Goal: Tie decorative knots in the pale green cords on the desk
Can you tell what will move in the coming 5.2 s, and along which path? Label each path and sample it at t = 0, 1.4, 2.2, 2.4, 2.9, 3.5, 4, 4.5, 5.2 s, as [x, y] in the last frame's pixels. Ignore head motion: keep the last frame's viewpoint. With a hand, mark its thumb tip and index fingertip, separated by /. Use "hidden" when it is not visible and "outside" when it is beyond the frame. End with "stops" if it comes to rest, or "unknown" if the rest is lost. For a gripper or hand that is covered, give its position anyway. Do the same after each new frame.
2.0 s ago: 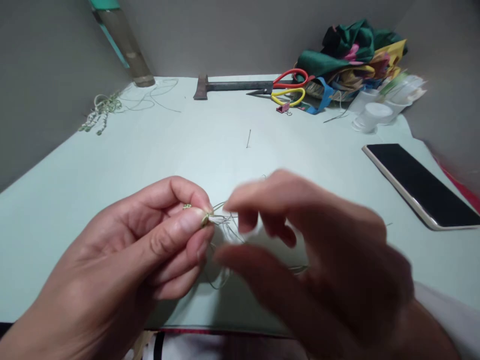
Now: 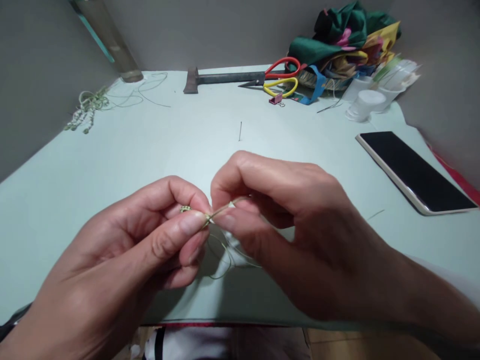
pale green and white knotted cords: [206, 218] [223, 218] [216, 220] [217, 218] [213, 215] [213, 219] [212, 219] [219, 221] [218, 219]
right hand: [206, 202]/[230, 237] [332, 129]/[219, 211] unknown

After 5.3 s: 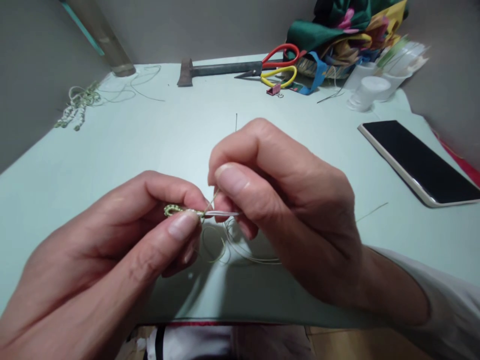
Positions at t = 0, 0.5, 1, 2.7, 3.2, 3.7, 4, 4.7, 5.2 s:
pale green and white knotted cords: [199, 214] [194, 214] [192, 216] [197, 216] [195, 211] [201, 210] [200, 194] [189, 193] [193, 202]
left hand: [188, 212]/[189, 194] [196, 219]/[196, 219] [207, 212]/[197, 223] [201, 205]/[207, 207] unknown

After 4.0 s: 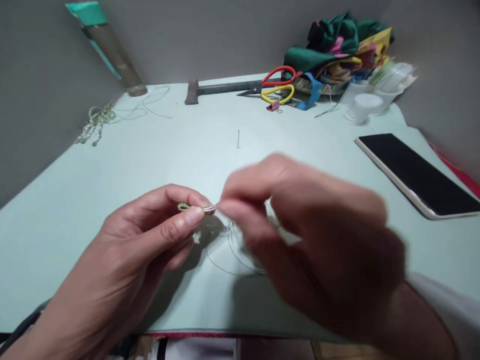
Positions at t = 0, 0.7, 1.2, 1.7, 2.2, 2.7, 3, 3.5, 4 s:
pale green and white knotted cords: [204, 209] [194, 207] [198, 215] [189, 216] [197, 226] [199, 223] [196, 224] [193, 219] [198, 219]
left hand: [201, 189]/[198, 188] [206, 200]/[203, 210] [202, 212]/[200, 225] [202, 213]/[199, 222] [209, 222]/[204, 235] [206, 210]/[208, 219] [201, 209]/[202, 229] [202, 216]/[207, 228] [205, 210]/[203, 232]
right hand: [223, 199]/[217, 215] [180, 239]/[202, 254] [201, 245]/[214, 274] [208, 250]/[219, 273] [203, 224]/[224, 247] [205, 231]/[217, 257] [211, 225]/[218, 246] [206, 223]/[219, 243] [207, 223]/[224, 243]

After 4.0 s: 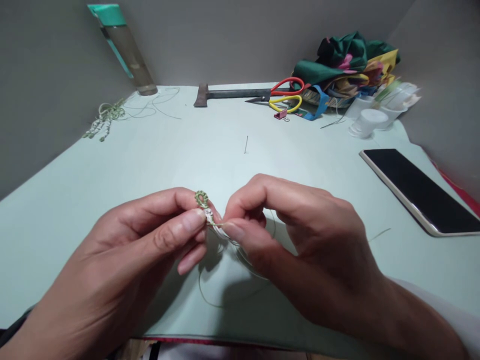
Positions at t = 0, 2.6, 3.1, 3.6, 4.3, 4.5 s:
left hand: [219, 209]/[213, 231] [204, 230]/[198, 228] [208, 227]/[206, 218] [206, 232]/[207, 212] [201, 222]/[198, 215] [194, 213]/[201, 219]
right hand: [219, 222]/[236, 244] [212, 236]/[230, 236] [225, 226]/[240, 239] [223, 225]/[246, 238] [229, 221]/[248, 242] [229, 222]/[238, 253]

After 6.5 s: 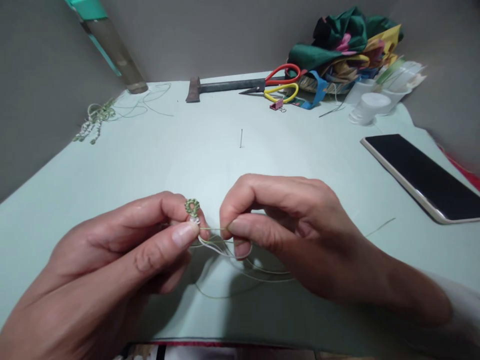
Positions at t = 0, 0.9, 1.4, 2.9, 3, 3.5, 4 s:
pale green and white knotted cords: [196, 222] [196, 220] [199, 222] [226, 244] [222, 244] [214, 273] [222, 271]
left hand: [189, 228]/[182, 241] [199, 221]/[193, 238] [201, 223]/[195, 251] [203, 240]/[216, 230] [211, 245]/[213, 246] [210, 287]/[212, 246] [182, 285]/[191, 259]
right hand: [218, 227]/[230, 247] [248, 227]/[254, 255] [206, 268]/[202, 223] [214, 243]/[251, 247] [212, 255]/[234, 244] unknown

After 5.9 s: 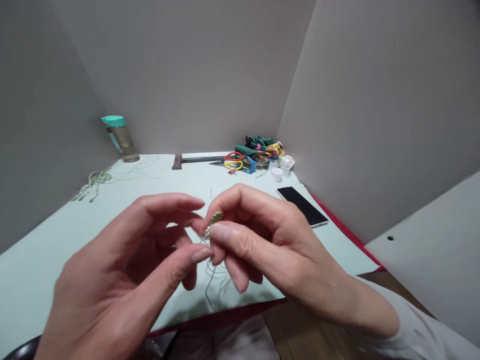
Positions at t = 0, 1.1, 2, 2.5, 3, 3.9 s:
pale green and white knotted cords: [209, 231] [227, 244] [203, 233] [210, 228] [215, 216] [214, 220]
left hand: [197, 240]/[193, 212] [212, 244]/[208, 236] [198, 209]/[197, 211] [202, 204]/[202, 210] [217, 212]/[213, 221] [217, 212]/[211, 219]
right hand: [204, 241]/[216, 236] [222, 260]/[230, 243] [198, 243]/[212, 246] [208, 242]/[218, 236] [212, 220]/[218, 221] [211, 231]/[220, 227]

